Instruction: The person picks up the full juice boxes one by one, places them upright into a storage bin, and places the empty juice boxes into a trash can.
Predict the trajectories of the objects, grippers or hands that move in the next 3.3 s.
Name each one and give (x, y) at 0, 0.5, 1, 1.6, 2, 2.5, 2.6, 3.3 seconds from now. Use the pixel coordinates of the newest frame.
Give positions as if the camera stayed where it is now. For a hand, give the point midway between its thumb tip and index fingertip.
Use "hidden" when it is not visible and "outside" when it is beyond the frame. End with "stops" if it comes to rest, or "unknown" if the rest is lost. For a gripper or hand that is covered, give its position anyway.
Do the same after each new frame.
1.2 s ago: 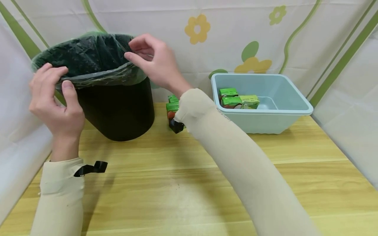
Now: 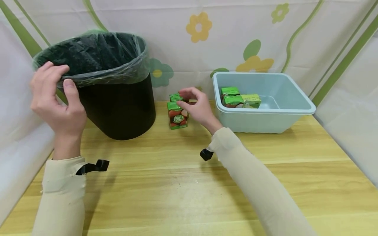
red apple juice box: (178, 116) (177, 116) (177, 118) (173, 113) (167, 104) (162, 88) (162, 84) (159, 58)
right hand: (177, 96) (179, 102) (174, 107) (174, 102) (171, 92) (173, 74) (174, 70) (178, 40)

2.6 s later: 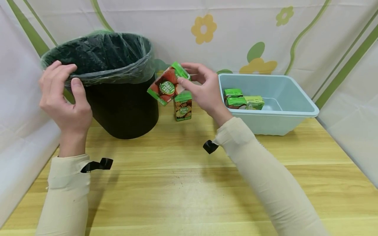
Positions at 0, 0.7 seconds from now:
red apple juice box: (168, 85) (167, 59)
right hand: (179, 71) (184, 42)

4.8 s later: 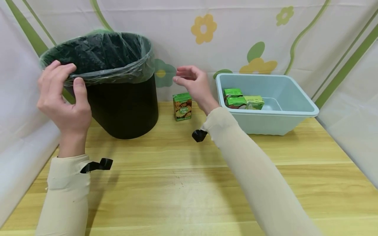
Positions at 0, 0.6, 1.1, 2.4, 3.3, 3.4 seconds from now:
pineapple juice box: (182, 107) (182, 107) (181, 108) (177, 81) (168, 39) (167, 38)

